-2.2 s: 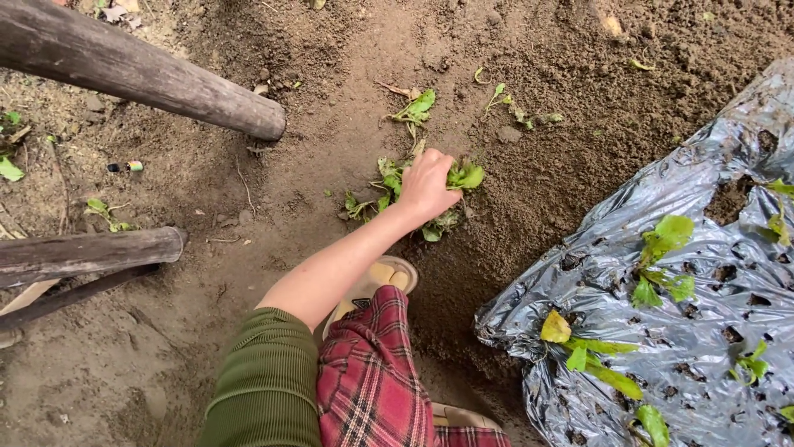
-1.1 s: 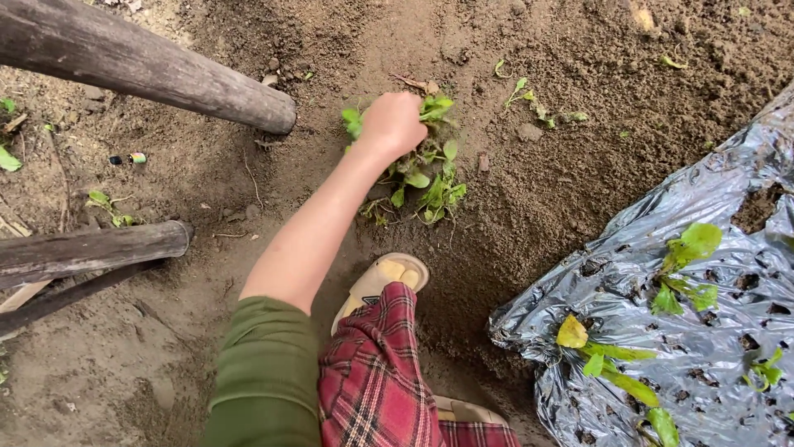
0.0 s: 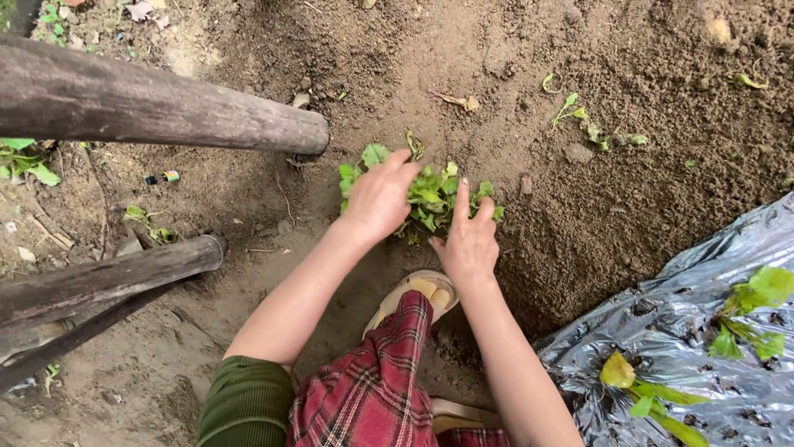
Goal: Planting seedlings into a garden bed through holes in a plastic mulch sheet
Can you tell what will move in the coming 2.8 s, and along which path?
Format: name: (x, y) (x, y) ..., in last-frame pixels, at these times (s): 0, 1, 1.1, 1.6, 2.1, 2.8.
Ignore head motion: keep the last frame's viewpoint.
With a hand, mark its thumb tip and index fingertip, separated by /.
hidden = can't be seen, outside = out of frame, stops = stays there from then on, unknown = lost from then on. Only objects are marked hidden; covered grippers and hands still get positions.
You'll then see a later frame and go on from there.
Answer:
large bunch of leafy seedlings: (397, 190) (377, 220) (374, 224) (361, 199) (379, 246) (393, 210)
small bunch of leafy seedlings: (479, 205) (484, 212) (469, 212) (459, 203) (515, 200) (564, 230)
left hand: (396, 203)/(415, 173) (386, 243)/(399, 219) (384, 252)/(394, 227) (372, 201)/(382, 189) (375, 267)/(392, 233) (414, 212)/(416, 208)
right hand: (435, 240)/(468, 184) (496, 232)/(497, 220) (481, 235)/(478, 223) (454, 212)/(444, 199) (518, 207)/(519, 196) (539, 230)/(559, 224)

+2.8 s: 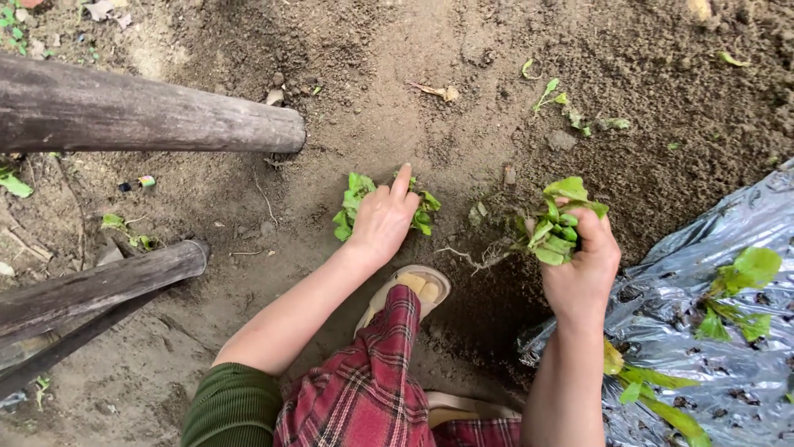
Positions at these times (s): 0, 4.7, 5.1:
large bunch of leafy seedlings: (382, 207) (537, 180) (617, 370)
small bunch of leafy seedlings: (558, 223) outside outside
left hand: (404, 208)/(405, 204) (530, 180)/(500, 189) (645, 383)/(599, 350)
right hand: (532, 223)/(552, 216) outside outside

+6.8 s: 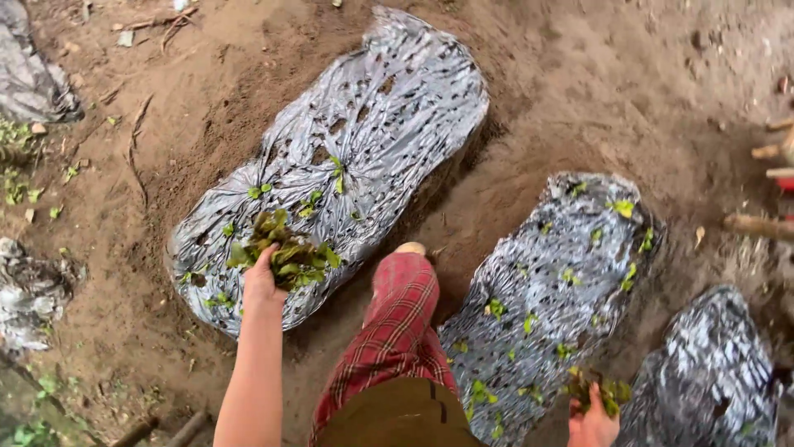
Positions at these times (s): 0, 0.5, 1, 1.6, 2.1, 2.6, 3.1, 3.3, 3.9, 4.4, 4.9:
large bunch of leafy seedlings: (283, 252) (345, 177) (379, 157) (458, 147) (466, 165) (438, 201) (449, 118) (452, 91) (448, 48) (458, 30) (455, 10)
small bunch of leafy seedlings: (595, 391) hidden hidden outside outside (528, 11) (505, 14) (503, 8) (490, 6) outside (483, 3)
left hand: (278, 244)/(278, 250) (351, 158)/(348, 176) (382, 132)/(380, 150) (455, 121)/(461, 140) (457, 145)/(460, 154) (432, 185)/(433, 198) (439, 102)/(442, 103) (442, 75)/(443, 76) (447, 31)/(444, 33) (462, 10)/(453, 20) outside

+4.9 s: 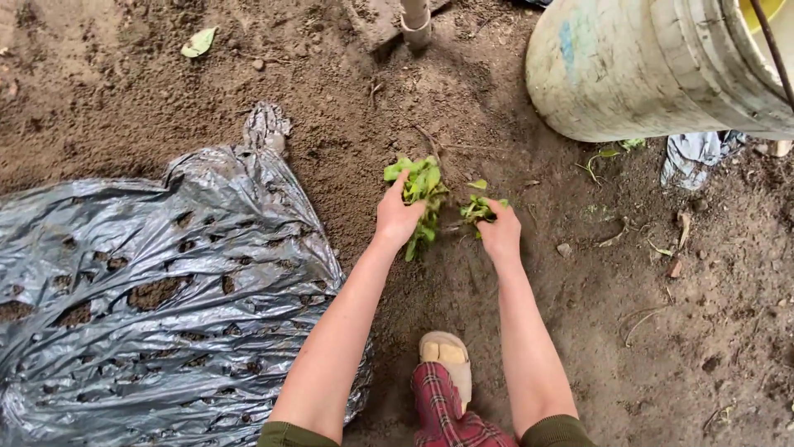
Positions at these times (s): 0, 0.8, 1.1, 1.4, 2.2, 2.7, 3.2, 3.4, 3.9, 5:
large bunch of leafy seedlings: (418, 199) (412, 184) (401, 188) stops
small bunch of leafy seedlings: (481, 210) (476, 195) (472, 186) stops
single green seedling: hidden (495, 214) (500, 215) (496, 223) outside outside outside outside (23, 434) outside
left hand: (422, 202)/(407, 170) (409, 206)/(397, 174) (383, 220)/(376, 187) (283, 318)/(288, 292) outside outside outside outside/(78, 440) outside outside
right hand: (479, 221)/(483, 200) (481, 224)/(481, 216) (467, 229)/(467, 218) (487, 233)/(488, 226) (96, 364)/(16, 319) outside outside/(21, 426) (61, 440)/(40, 415) (83, 417)/(49, 396) outside

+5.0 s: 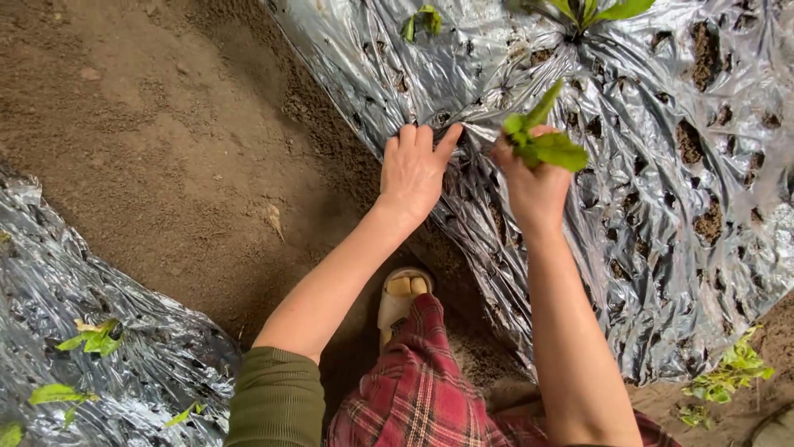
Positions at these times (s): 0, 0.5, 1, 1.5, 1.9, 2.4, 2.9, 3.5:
single green seedling: (537, 137) (469, 140) (436, 137) (461, 133) (463, 127) (463, 127) hidden hidden
left hand: (431, 147)/(459, 119) (439, 155)/(442, 140) (428, 161)/(427, 158) (439, 159)/(440, 137) (434, 167)/(428, 155) (433, 170)/(441, 148) unknown
right hand: (502, 139)/(516, 134) (460, 147)/(465, 132) (450, 148)/(449, 137) (454, 154)/(456, 132) (471, 172)/(483, 145) (757, 383)/(763, 387) (668, 429)/(694, 425) (723, 360)/(724, 362)

